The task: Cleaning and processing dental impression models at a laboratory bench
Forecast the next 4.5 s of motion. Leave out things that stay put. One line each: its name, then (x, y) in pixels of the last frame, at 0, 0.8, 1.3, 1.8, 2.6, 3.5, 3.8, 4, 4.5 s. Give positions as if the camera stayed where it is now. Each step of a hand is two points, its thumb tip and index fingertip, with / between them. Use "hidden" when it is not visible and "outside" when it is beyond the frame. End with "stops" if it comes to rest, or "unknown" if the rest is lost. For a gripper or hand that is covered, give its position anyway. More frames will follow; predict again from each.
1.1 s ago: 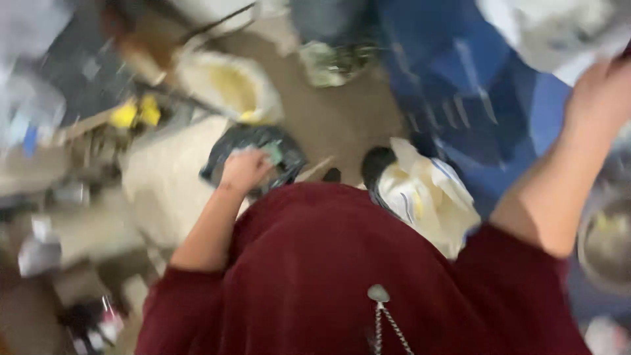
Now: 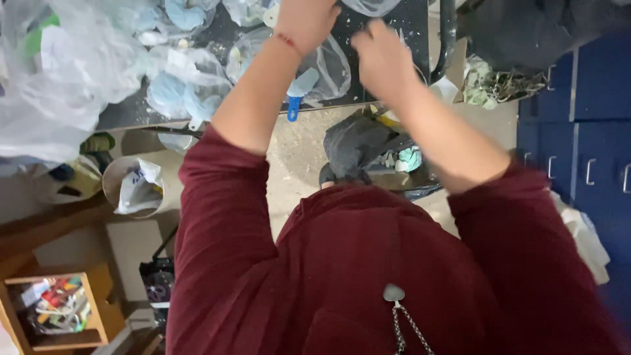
clear plastic bag with blue dental models: (371, 6) (439, 78) (491, 134) (583, 284) outside outside hidden hidden hidden

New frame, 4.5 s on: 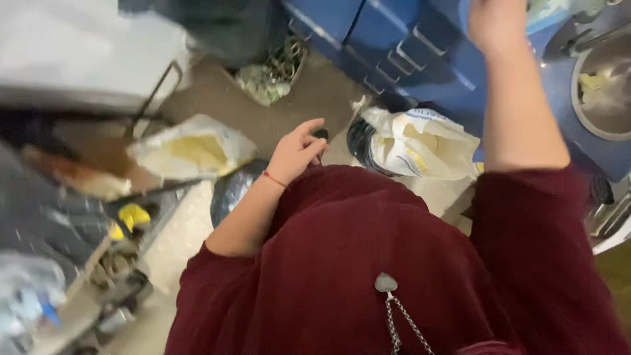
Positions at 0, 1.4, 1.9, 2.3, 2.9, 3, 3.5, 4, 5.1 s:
blue impression tray: (45, 309) (45, 309) (45, 309) outside outside outside outside (60, 282) outside
light blue dental cast: (28, 302) (28, 302) (28, 302) outside outside outside outside outside outside
left hand: (322, 142)/(324, 123) outside/(86, 345) (36, 300)/(11, 292) outside outside outside (6, 338)/outside outside outside
right hand: (469, 13)/(474, 28) (100, 304)/(98, 299) (58, 294)/(26, 278) (45, 302)/(5, 294) outside outside outside (51, 285)/(71, 269) outside

